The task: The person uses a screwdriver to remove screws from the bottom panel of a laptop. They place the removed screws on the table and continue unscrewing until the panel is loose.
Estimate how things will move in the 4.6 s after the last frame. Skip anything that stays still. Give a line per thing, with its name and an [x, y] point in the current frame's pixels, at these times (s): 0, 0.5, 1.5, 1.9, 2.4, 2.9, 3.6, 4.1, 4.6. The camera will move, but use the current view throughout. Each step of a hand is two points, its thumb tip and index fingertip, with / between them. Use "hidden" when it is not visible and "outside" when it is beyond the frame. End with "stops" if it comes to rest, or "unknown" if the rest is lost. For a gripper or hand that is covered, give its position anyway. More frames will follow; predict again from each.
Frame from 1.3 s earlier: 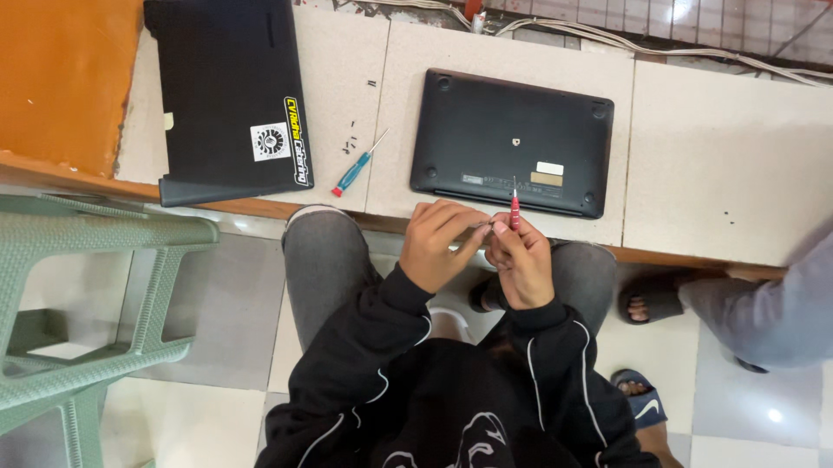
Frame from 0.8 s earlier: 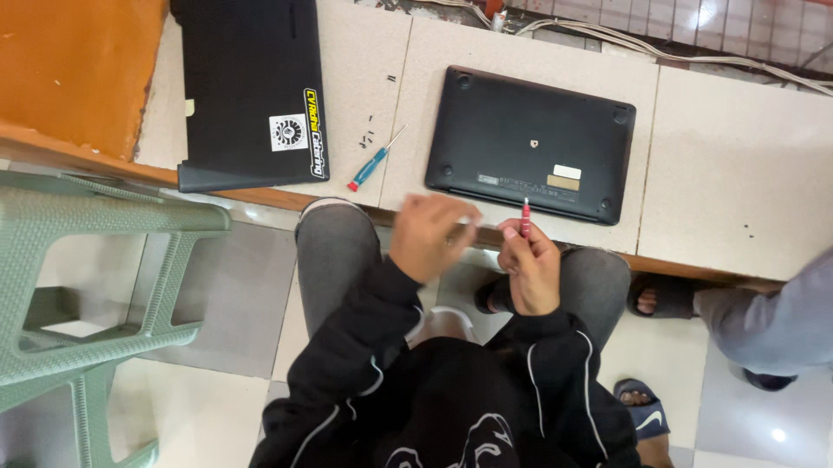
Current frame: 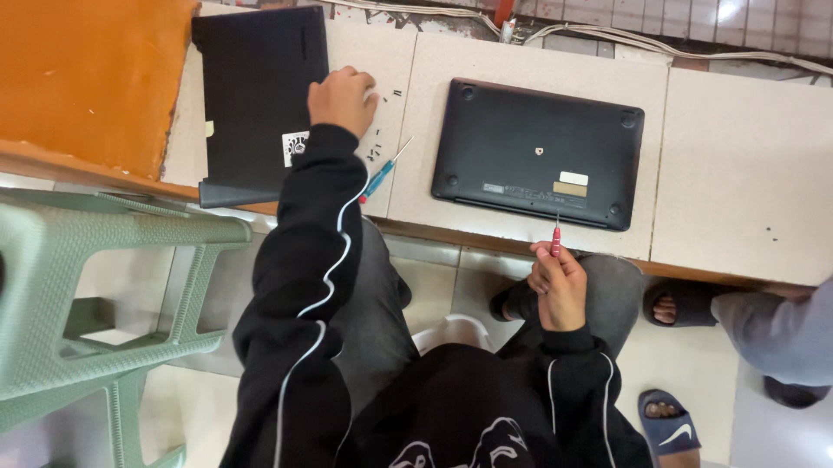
red-handled precision screwdriver: [556, 242] [557, 244] [594, 252] [669, 219] [532, 207] [493, 192] hidden hidden hidden
teal screwdriver with red cap: [385, 170] [383, 172] [293, 129] stops
left hand: [373, 92]/[371, 86] [370, 196]/[357, 186] [298, 162]/[269, 159] [444, 205]/[431, 182] [453, 213]/[434, 180] [458, 217]/[439, 185] stops
right hand: [540, 250]/[533, 250] [539, 252]/[534, 248] [599, 255]/[570, 245] [664, 230]/[662, 213] [522, 213]/[524, 203] [486, 199]/[491, 192] [469, 181]/[480, 189] [466, 195]/[486, 197] [465, 185]/[470, 188]

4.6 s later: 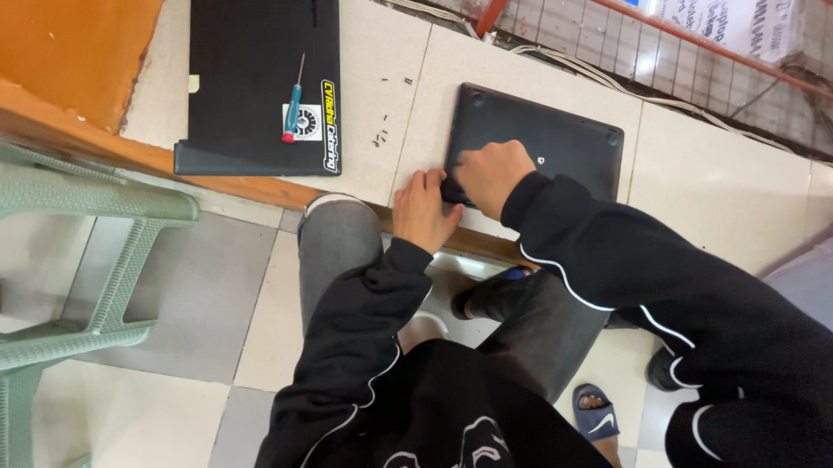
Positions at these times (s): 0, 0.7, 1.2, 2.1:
right hand: [475, 180]/[478, 184] [484, 182]/[490, 190] [474, 200]/[492, 183] [479, 194]/[481, 181]

